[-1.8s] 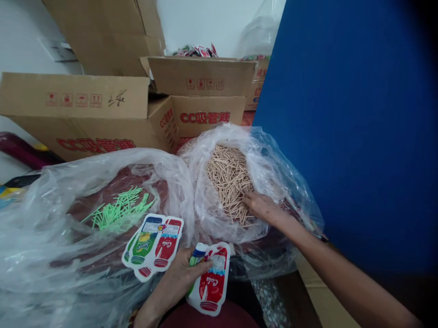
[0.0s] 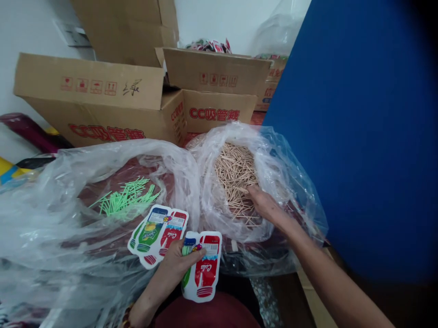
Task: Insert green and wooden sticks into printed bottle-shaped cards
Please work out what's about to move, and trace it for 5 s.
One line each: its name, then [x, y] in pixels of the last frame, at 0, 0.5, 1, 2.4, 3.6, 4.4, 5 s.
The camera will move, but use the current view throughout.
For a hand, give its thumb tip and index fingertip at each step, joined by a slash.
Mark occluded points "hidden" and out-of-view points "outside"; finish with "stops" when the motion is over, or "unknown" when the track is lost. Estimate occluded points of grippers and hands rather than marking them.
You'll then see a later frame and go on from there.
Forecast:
printed bottle-shaped card: [201, 266] [200, 266] [202, 266] [208, 250] [209, 258] [207, 256] [211, 257]
bunch of wooden sticks: [245, 202] [245, 202] [245, 203] [220, 219] hidden [244, 202] [251, 210]
left hand: [208, 250]/[209, 251] [208, 251]/[209, 251] [208, 252]/[208, 250] [217, 235]/[215, 233] [216, 241]/[214, 248] stops
right hand: [248, 197]/[246, 200] [241, 206]/[237, 209] [241, 203]/[241, 202] [219, 224]/[222, 228] [240, 212]/[234, 212] [240, 203]/[238, 202] [251, 202]/[249, 201]

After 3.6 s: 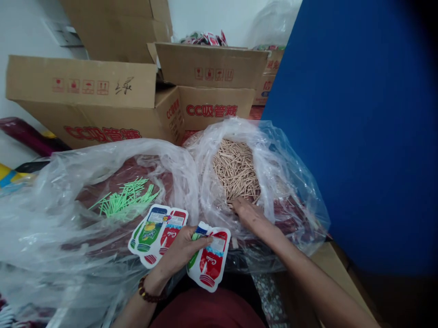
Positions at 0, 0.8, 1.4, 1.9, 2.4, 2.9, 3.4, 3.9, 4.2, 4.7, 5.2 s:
printed bottle-shaped card: [208, 257] [206, 255] [211, 255] [222, 240] [229, 224] [234, 194] [232, 185] [227, 186] [224, 189] [222, 195] [220, 198]
bunch of wooden sticks: hidden [244, 200] [251, 207] [244, 196] [247, 189] [245, 172] [238, 177] [235, 177] [231, 180] [229, 185] [229, 189]
left hand: [215, 240]/[214, 247] [212, 239]/[212, 245] [216, 239]/[214, 246] [226, 224]/[225, 230] [233, 211]/[231, 216] [240, 183]/[237, 184] [236, 173]/[233, 176] [230, 183]/[228, 178] [228, 184]/[225, 184] [229, 190]/[225, 191] [228, 193]/[224, 193]
right hand: [240, 209]/[234, 209] [240, 201]/[238, 199] [250, 199]/[249, 198] [244, 189]/[242, 189] [249, 185]/[247, 183] [249, 165]/[244, 157] [245, 174]/[239, 165] [236, 183]/[234, 176] [229, 188]/[228, 178] [228, 196]/[226, 188] [228, 199]/[226, 191]

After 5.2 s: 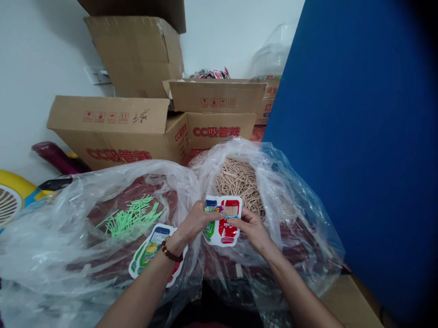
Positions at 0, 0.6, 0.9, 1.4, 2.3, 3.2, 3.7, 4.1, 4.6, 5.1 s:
printed bottle-shaped card: [222, 220] [220, 225] [218, 227] [202, 233] [139, 288] [311, 222] [309, 222] [303, 222] [292, 223] [292, 223]
printed bottle-shaped card: [155, 249] [155, 249] [155, 249] [155, 249] [155, 249] [155, 249] [155, 249] [155, 249] [152, 257] [146, 255]
bunch of wooden sticks: [231, 210] [231, 215] [227, 217] [201, 225] [135, 270] [321, 216] [318, 218] [305, 220] [279, 223] hidden
left hand: [229, 216]/[226, 215] [223, 218]/[222, 221] [219, 220]/[218, 221] [202, 226]/[202, 225] [121, 274]/[126, 265] [180, 255]/[184, 250] [161, 253]/[164, 248] [149, 251]/[143, 248] [147, 244]/[146, 248] [138, 244]/[145, 237]
right hand: [230, 222]/[228, 213] [227, 229]/[224, 220] [223, 231]/[222, 223] [207, 234]/[206, 224] [141, 279]/[144, 266] [316, 217]/[320, 214] [309, 217]/[315, 217] unknown

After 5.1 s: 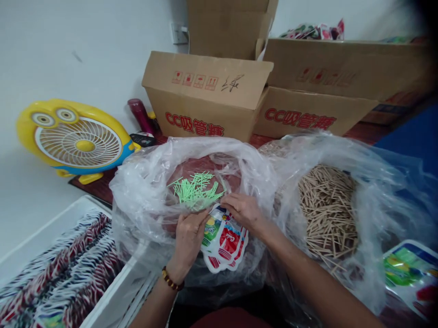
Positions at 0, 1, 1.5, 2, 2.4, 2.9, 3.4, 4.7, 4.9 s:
printed bottle-shaped card: [222, 237] [209, 249] [211, 251] [213, 255] [212, 254] [212, 255] [209, 255] [231, 267] [241, 279]
bunch of green sticks: hidden hidden hidden [201, 174] [205, 174] [203, 169] hidden [239, 205] [249, 215]
left hand: [208, 219]/[212, 214] [197, 226]/[196, 240] [200, 233]/[198, 247] [200, 236]/[198, 250] [200, 236]/[198, 249] [201, 236]/[198, 249] [199, 237]/[195, 250] [215, 232]/[213, 245] [224, 234]/[222, 247]
right hand: [223, 205]/[221, 208] [203, 185]/[202, 184] [200, 180]/[198, 179] [200, 177]/[202, 181] [202, 176]/[202, 178] [202, 172]/[201, 175] [196, 176]/[193, 175] [243, 198]/[241, 195] [253, 209]/[250, 206]

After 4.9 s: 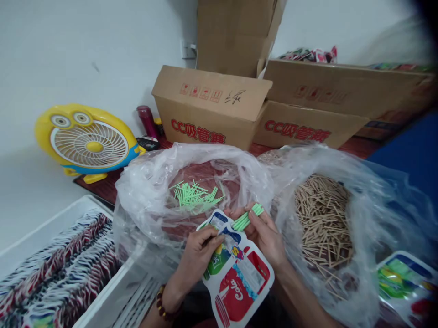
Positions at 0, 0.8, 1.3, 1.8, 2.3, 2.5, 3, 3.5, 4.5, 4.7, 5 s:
printed bottle-shaped card: [237, 279] [266, 265] [274, 258] [291, 266] [296, 271] [287, 265] [287, 267] [277, 281] [286, 303] [285, 298] [283, 299]
bunch of green sticks: [247, 218] [254, 241] [262, 239] [277, 247] [280, 250] [275, 247] [271, 247] hidden hidden hidden hidden
left hand: [222, 236]/[220, 248] [249, 235]/[247, 239] [267, 248]/[262, 244] [282, 256]/[278, 253] [292, 264]/[285, 254] [286, 261]/[277, 251] [282, 259]/[277, 251] [289, 272]/[276, 258] [294, 292]/[288, 290] [294, 291]/[285, 297] [293, 291]/[284, 295]
right hand: [250, 212]/[247, 209] [271, 244]/[256, 220] [277, 242]/[272, 240] [290, 246]/[290, 248] [294, 248]/[296, 253] [288, 248]/[288, 248] [283, 242]/[289, 252] [291, 257]/[291, 261] [301, 279]/[304, 290] [325, 252]/[316, 251] [320, 238]/[309, 232]

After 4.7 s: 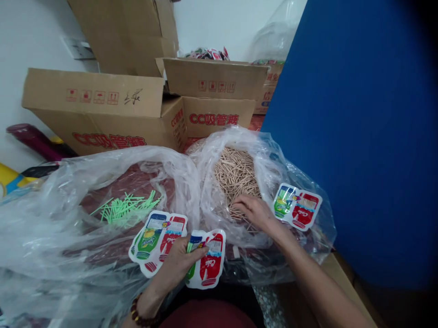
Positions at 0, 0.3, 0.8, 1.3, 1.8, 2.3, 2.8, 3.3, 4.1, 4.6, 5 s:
printed bottle-shaped card: [205, 259] [204, 260] [197, 261] [198, 263] [197, 261] [198, 263] [203, 259] [215, 246] [219, 249] [223, 251] [223, 248]
bunch of wooden sticks: hidden hidden hidden [240, 198] [245, 199] [242, 206] [251, 201] [241, 207] [245, 206] [250, 207] [249, 208]
left hand: [210, 249]/[206, 258] [209, 249]/[206, 256] [203, 249]/[202, 251] [202, 251]/[202, 254] [202, 248]/[201, 249] [203, 248]/[201, 248] [208, 243]/[205, 247] [221, 233]/[220, 233] [226, 234]/[223, 238] stops
right hand: [234, 208]/[232, 210] [239, 199]/[234, 198] [240, 197]/[234, 196] [238, 198]/[236, 199] [241, 201]/[236, 204] [238, 206]/[236, 205] [252, 194]/[251, 193] [239, 207]/[235, 210] [242, 208]/[240, 211] [254, 199]/[251, 198] [250, 201]/[248, 200]

